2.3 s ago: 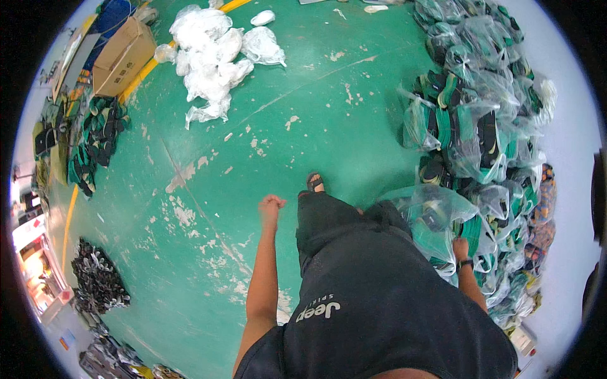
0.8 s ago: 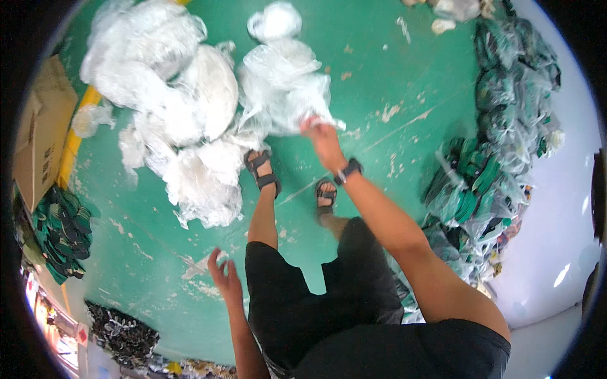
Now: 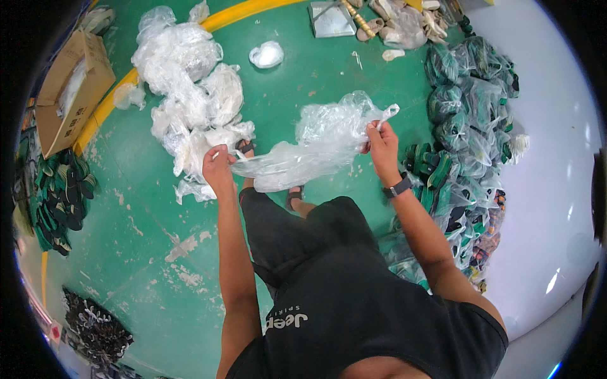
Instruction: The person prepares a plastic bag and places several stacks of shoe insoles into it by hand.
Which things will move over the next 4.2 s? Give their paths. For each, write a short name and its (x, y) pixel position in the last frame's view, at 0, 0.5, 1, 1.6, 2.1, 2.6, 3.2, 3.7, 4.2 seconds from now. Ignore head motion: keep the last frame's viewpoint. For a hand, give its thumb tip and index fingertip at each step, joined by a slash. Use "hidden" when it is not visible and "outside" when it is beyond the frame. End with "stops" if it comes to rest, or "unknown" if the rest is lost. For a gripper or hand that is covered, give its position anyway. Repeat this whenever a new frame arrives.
clear plastic bag: (313, 147) (274, 120) (296, 17) (274, 198) (189, 236) (191, 252) (194, 346) (122, 298) (118, 299)
left hand: (224, 150)/(223, 151) (153, 158)/(150, 155) (55, 81)/(52, 74) (237, 284)/(243, 283) outside (214, 328)/(220, 324) (188, 368)/(181, 372) (156, 339)/(143, 340) (122, 313)/(119, 308)
right hand: (372, 129)/(368, 130) (425, 80)/(419, 81) unknown

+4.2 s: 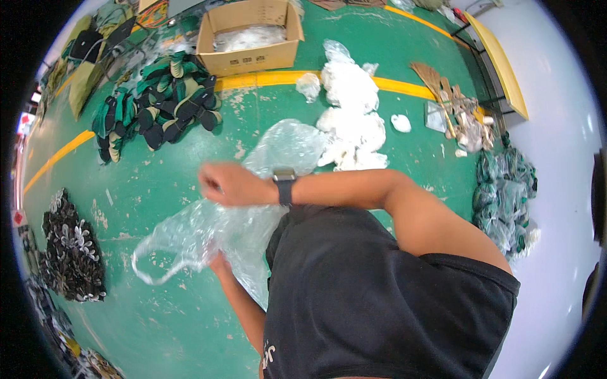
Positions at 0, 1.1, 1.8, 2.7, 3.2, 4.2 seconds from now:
clear plastic bag: (232, 223) (123, 209) (109, 186) (116, 196) (118, 189) (118, 189)
stack of black and green insoles: hidden (148, 132) (148, 132) (148, 132) (148, 132) (137, 155)
left hand: (214, 243)/(208, 237) (93, 195)/(94, 200) (95, 223)/(96, 224) (116, 193)/(122, 194) (132, 157)/(130, 153) (141, 161)/(145, 159)
right hand: (203, 197)/(206, 181) (101, 170)/(97, 154) (80, 188)/(84, 184) (142, 142)/(144, 134) (148, 140)/(150, 129) (136, 157)/(133, 143)

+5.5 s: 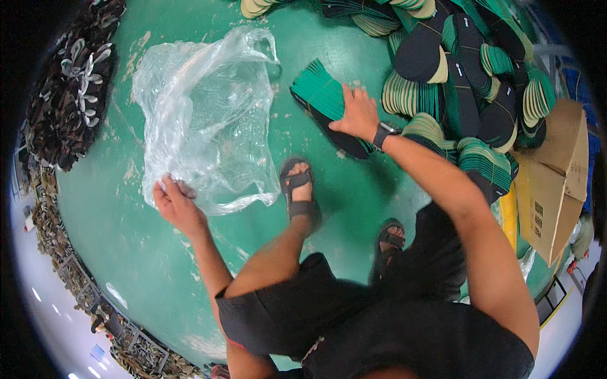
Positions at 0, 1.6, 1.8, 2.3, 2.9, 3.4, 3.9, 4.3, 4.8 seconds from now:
clear plastic bag: (209, 123) (228, 108) (225, 111) (220, 121) (222, 108) (224, 110) (226, 115) (209, 130) (232, 106)
stack of black and green insoles: (327, 106) (232, 105) stops
stack of black and green insoles: (422, 52) (404, 45) (372, 55) (347, 60) (172, 112) (186, 116) stops
stack of black and green insoles: (413, 97) (413, 97) (413, 97) (413, 97) (413, 97) (413, 97) (394, 81) (354, 76) (207, 134)
left hand: (167, 183)/(175, 181) (161, 179)/(159, 178) (149, 168)/(150, 168) (120, 172)/(137, 163) (159, 187)/(165, 178) (152, 179)/(144, 169) (131, 178)/(144, 177) (115, 190)/(130, 177) (135, 187)/(141, 172)
right hand: (334, 130)/(343, 88) (406, 27)/(417, 21) (369, 54)/(389, 13) (337, 68)/(360, 34) (174, 127)/(181, 102) (387, 69)/(431, 58) (396, 90)/(410, 54) (352, 92)/(363, 50) (187, 180)/(181, 161)

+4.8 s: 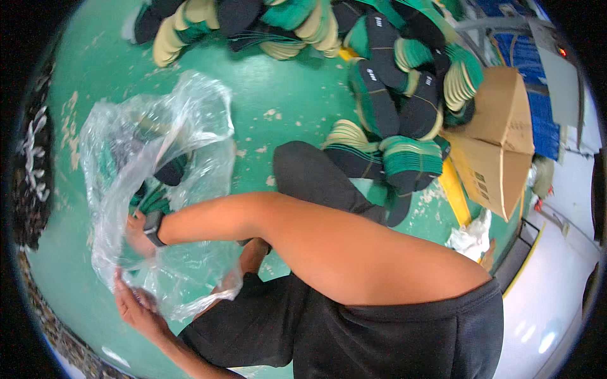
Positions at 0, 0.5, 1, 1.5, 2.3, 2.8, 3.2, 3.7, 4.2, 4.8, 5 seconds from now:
clear plastic bag: (161, 194) (161, 192) (163, 196) (157, 206) (158, 209) (149, 213) (142, 212) (142, 212) (149, 223) (148, 234) (141, 234)
stack of black and green insoles: (150, 204) (157, 246) stops
stack of black and green insoles: (373, 98) (361, 96) (320, 116) (264, 122) (159, 229) (116, 218) stops
stack of black and green insoles: (353, 152) (353, 152) (353, 152) (353, 152) (353, 152) (353, 152) (340, 161) (325, 148) (313, 114) (292, 104) (205, 206)
left hand: (120, 286)/(117, 271) (128, 276)/(127, 269) (140, 256)/(99, 233) (113, 263)/(111, 262) (121, 269)/(111, 264) (111, 249)/(108, 248) (91, 274)/(69, 286) (192, 257)/(178, 250) (198, 300)/(197, 306) (186, 327)/(173, 331) (189, 326)/(184, 322)
right hand: (149, 254)/(138, 239) (369, 86)/(377, 94) (324, 113)/(330, 89) (275, 136)/(270, 95) (126, 232)/(135, 223) (356, 166)/(361, 127) (349, 169)/(355, 127) (325, 156)/(354, 115) (312, 133)/(339, 90) (291, 118)/(307, 82) (234, 212)/(214, 165)

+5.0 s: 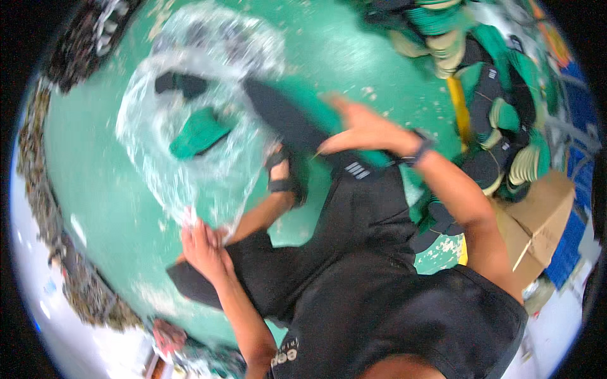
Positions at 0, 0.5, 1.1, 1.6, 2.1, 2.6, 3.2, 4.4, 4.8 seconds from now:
clear plastic bag: (199, 114) (206, 105) (204, 105) (207, 105) (205, 112) (206, 119) (202, 94) (197, 79) (196, 87)
stack of black and green insoles: (308, 123) (247, 87) hidden hidden hidden hidden hidden hidden hidden
stack of black and green insoles: (461, 204) (461, 204) (447, 198) (447, 201) (406, 123) (267, 165) (220, 62) stops
stack of black and green insoles: (429, 235) (429, 235) (429, 235) (429, 235) (429, 235) (429, 235) (429, 235) (403, 193) (412, 176)
left hand: (197, 223)/(194, 216) (208, 236)/(209, 217) (224, 209)/(216, 189) (219, 210)/(215, 197) (201, 241)/(210, 242) (220, 257)/(221, 237) (202, 242)/(213, 233) (212, 209)/(219, 214) (178, 228)/(198, 228)
right hand: (328, 146)/(331, 98) (232, 99)/(249, 72) (451, 215)/(468, 189) (443, 218)/(462, 194) (404, 131)/(431, 120) (257, 168)/(260, 131) (223, 23)/(228, 3) (384, 201)/(420, 194) (401, 185)/(432, 177)

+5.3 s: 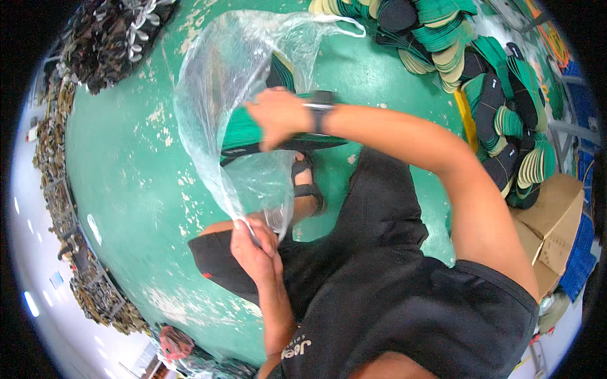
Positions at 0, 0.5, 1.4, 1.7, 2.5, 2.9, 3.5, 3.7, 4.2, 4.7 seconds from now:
clear plastic bag: (237, 109) (275, 100) (284, 94) (272, 108) (259, 122) (255, 128) (227, 113) (225, 120) (263, 114) (290, 116)
stack of black and green insoles: (270, 131) (262, 105) hidden hidden hidden hidden hidden hidden hidden hidden
stack of black and green insoles: (480, 230) (480, 230) (465, 207) (464, 198) (451, 180) (438, 177) (256, 139) (208, 128) (258, 93) hidden
left hand: (237, 223)/(258, 225) (240, 207)/(251, 201) (232, 204)/(246, 211) (242, 208)/(258, 206) (221, 223)/(232, 218) (221, 231)/(214, 202) (249, 247)/(263, 234) (273, 276)/(277, 267) (216, 235)/(231, 241) (247, 210)/(257, 223)
right hand: (268, 143)/(255, 109) (416, 161)/(428, 146) (476, 207)/(473, 201) (478, 208)/(473, 200) (470, 190)/(465, 181) (432, 180)/(462, 173) (230, 143)/(232, 125) (190, 100)/(194, 101) (319, 159)/(324, 142) (508, 169)/(510, 195)

